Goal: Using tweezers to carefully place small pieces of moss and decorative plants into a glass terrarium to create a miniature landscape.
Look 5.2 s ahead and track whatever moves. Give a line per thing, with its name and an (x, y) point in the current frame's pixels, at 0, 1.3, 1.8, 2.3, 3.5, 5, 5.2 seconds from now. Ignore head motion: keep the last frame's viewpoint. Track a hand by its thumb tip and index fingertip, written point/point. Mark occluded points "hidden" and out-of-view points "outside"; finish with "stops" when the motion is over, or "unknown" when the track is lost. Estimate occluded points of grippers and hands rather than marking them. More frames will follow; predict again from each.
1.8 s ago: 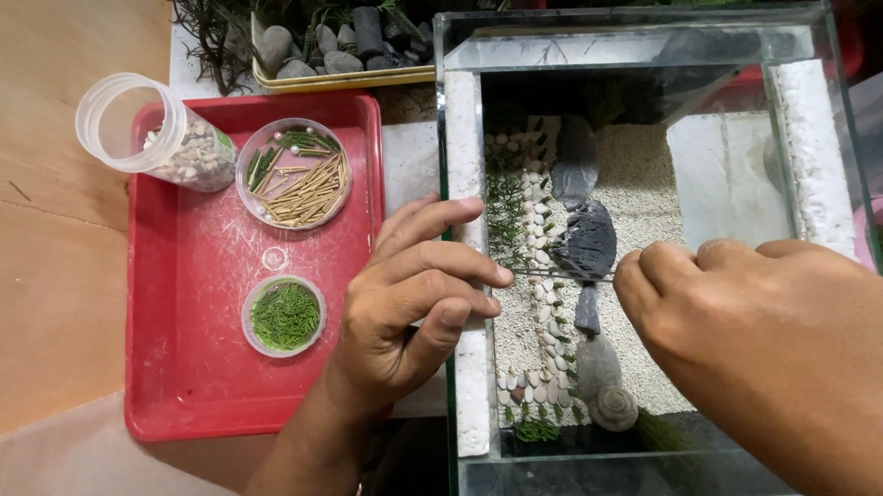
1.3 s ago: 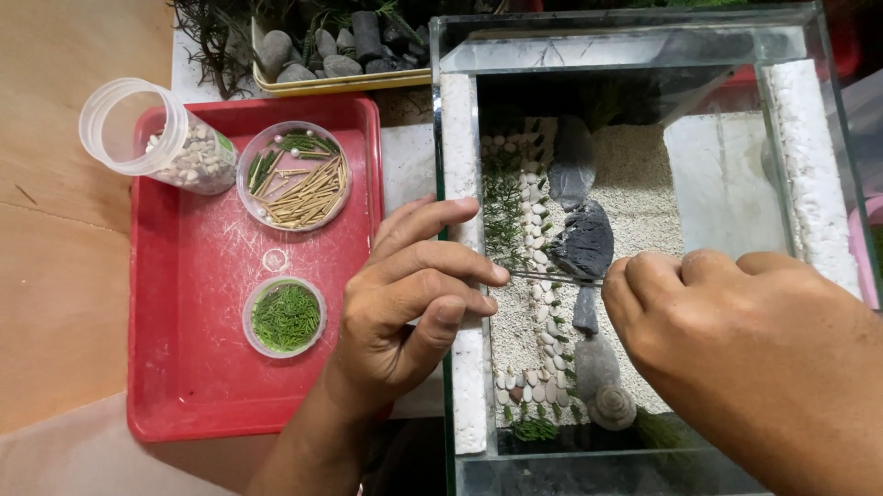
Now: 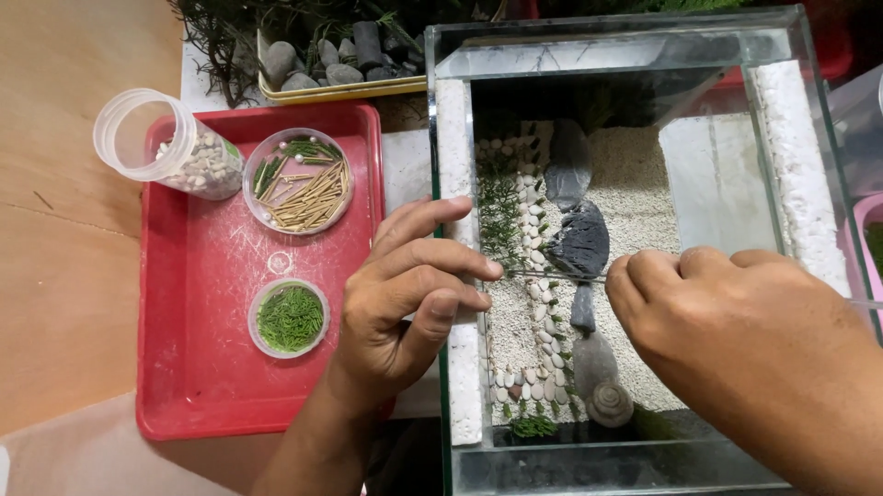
right hand: (684, 297)/(667, 307) (688, 301)/(673, 310) (665, 300)/(674, 319) (657, 302)/(666, 312) (692, 281)/(675, 306) (700, 298)/(692, 321) (699, 304)/(683, 318)

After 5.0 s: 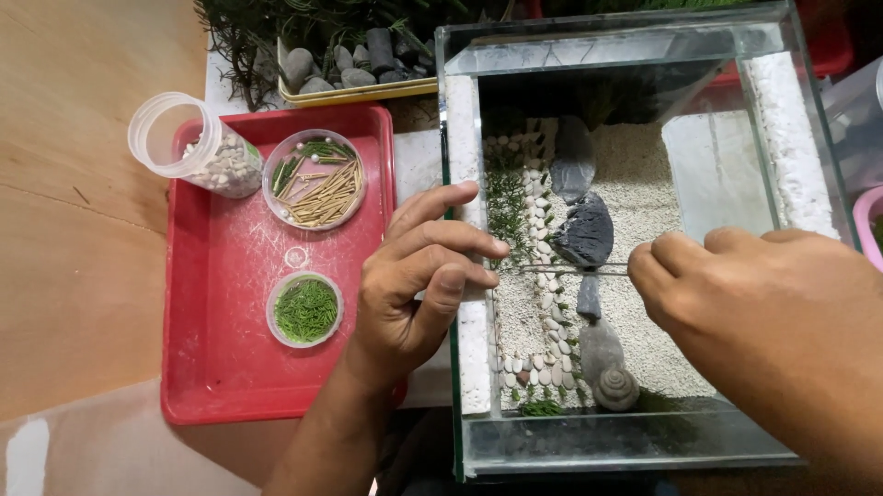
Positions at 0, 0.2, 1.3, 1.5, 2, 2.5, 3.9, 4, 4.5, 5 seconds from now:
long metal tweezers: (593, 270) (590, 268) (588, 273) (588, 272) (631, 255) (667, 204) (674, 197) (674, 195) (670, 210) (728, 222)
small green moss sprig: hidden hidden hidden hidden hidden hidden (280, 307) (275, 308) (301, 315) (398, 284)
left hand: (458, 269)/(492, 286) (456, 268)/(493, 285) (460, 270)/(496, 287) (462, 271)/(498, 288) (473, 280)/(502, 288) (265, 321)/(263, 310) (279, 310)/(276, 309) (273, 315)/(276, 317) (284, 314)/(298, 319) (483, 154)/(445, 192)
right hand: (701, 284)/(694, 306) (701, 290)/(685, 303) (690, 291)/(677, 304) (695, 292)/(681, 309) (699, 278)/(703, 261) (738, 244)/(724, 197) (743, 239)/(733, 195) (743, 237)/(734, 193) (735, 248)/(725, 198) (793, 255)/(793, 213)

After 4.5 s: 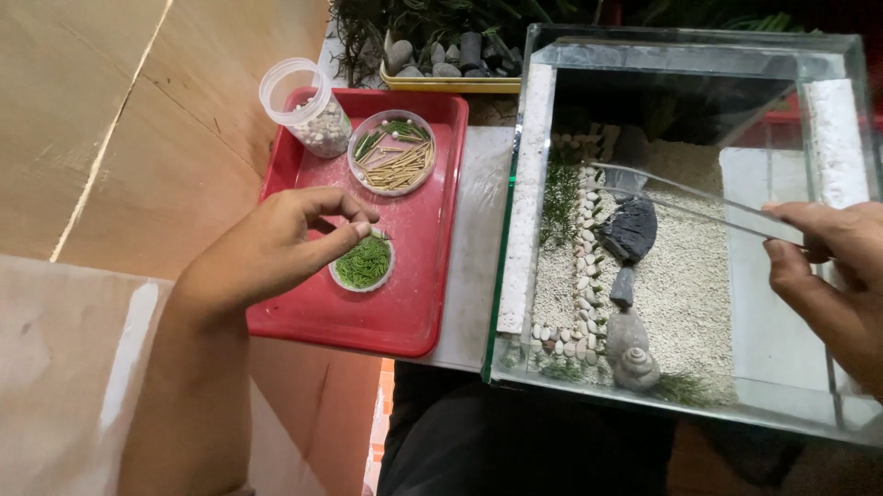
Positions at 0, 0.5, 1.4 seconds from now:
long metal tweezers: (717, 209) (771, 214) (737, 224)
small green moss sprig: (378, 231) (463, 220) (622, 200)
left hand: (367, 224)/(374, 236) (560, 108)/(523, 135) (626, 177)/(601, 180)
right hand: (776, 250)/(773, 203) (830, 250)/(834, 210) (787, 256)/(792, 232)

